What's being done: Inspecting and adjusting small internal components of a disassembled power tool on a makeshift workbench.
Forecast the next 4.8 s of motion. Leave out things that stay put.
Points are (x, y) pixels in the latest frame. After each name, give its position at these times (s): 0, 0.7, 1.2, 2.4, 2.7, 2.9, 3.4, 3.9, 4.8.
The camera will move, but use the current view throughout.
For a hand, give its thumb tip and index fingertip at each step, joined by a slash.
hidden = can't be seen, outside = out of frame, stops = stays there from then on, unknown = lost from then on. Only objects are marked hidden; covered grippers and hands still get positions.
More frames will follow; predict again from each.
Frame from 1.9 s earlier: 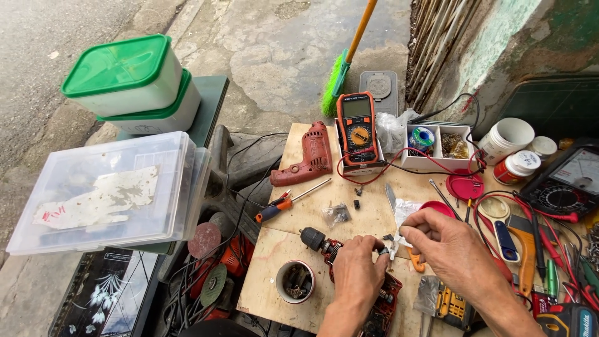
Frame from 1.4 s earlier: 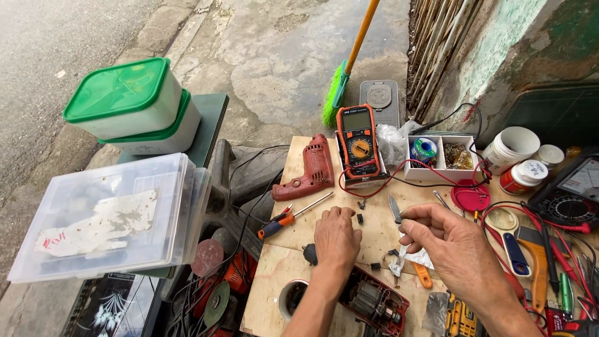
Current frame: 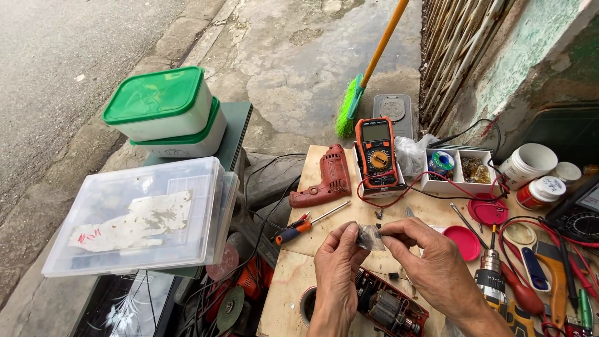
small clear plastic bag of dark parts: (370, 238) (374, 249) (382, 246) (385, 252) (397, 241) (397, 242) (387, 243) (358, 238) (379, 254)
left hand: (352, 229)/(356, 226) (370, 240)/(363, 223) (375, 239)/(369, 223) (351, 229)/(354, 218) (339, 230)/(339, 221) (355, 235)/(351, 221) (382, 253)/(382, 243) (356, 243)/(358, 237) (363, 243)/(370, 239)
right hand: (387, 245)/(379, 235) (390, 247)/(386, 240) (399, 244)/(386, 236) (410, 250)/(396, 257) (407, 247)/(399, 246) (401, 254)/(399, 257) (401, 244)/(395, 225) (396, 244)/(389, 246) (392, 253)/(387, 254)

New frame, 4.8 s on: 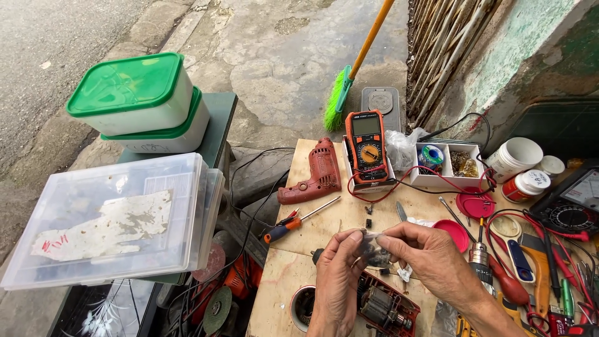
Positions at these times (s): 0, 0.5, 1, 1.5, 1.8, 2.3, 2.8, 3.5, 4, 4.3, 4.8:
left hand: (356, 237)/(362, 234) (365, 239)/(360, 224) (374, 247)/(376, 239) (368, 244)/(368, 238) (369, 244)/(371, 240) (369, 252)/(374, 245) (372, 252)/(374, 248) (371, 253)/(376, 249) (372, 250)/(377, 243) stops
right hand: (384, 246)/(379, 248) (386, 245)/(380, 246) (387, 243)/(385, 239) (381, 258)/(375, 245) (382, 254)/(375, 236) (385, 253)/(379, 238) (386, 256)/(378, 240) (399, 242)/(395, 232) (395, 237)/(385, 238) (402, 231)/(387, 237) (405, 238)/(395, 228)

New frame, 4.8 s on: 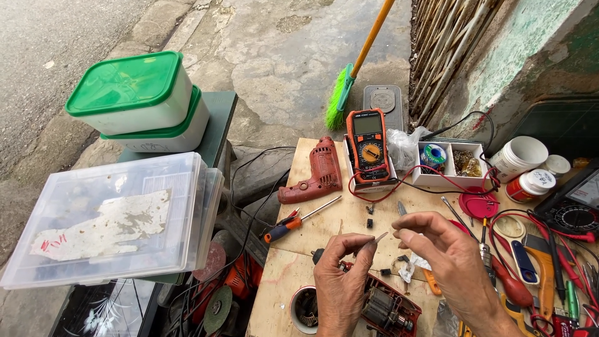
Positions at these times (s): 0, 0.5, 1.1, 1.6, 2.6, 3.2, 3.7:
small clear plastic bag of dark parts: (378, 241) (374, 240) (378, 242) (380, 248) (381, 254) (383, 253) (380, 261)
left hand: (374, 248)/(375, 244) (370, 255)/(370, 241) (374, 253)/(374, 241) (380, 258)/(380, 243) (368, 247)/(376, 242) (380, 253)/(379, 245) (380, 251)/(384, 252)
right hand: (407, 238)/(397, 228) (390, 285)/(406, 301) (381, 282)/(403, 299) (380, 282)/(394, 296) (395, 248)/(386, 242) (397, 245)/(388, 241) (394, 254)/(387, 254)

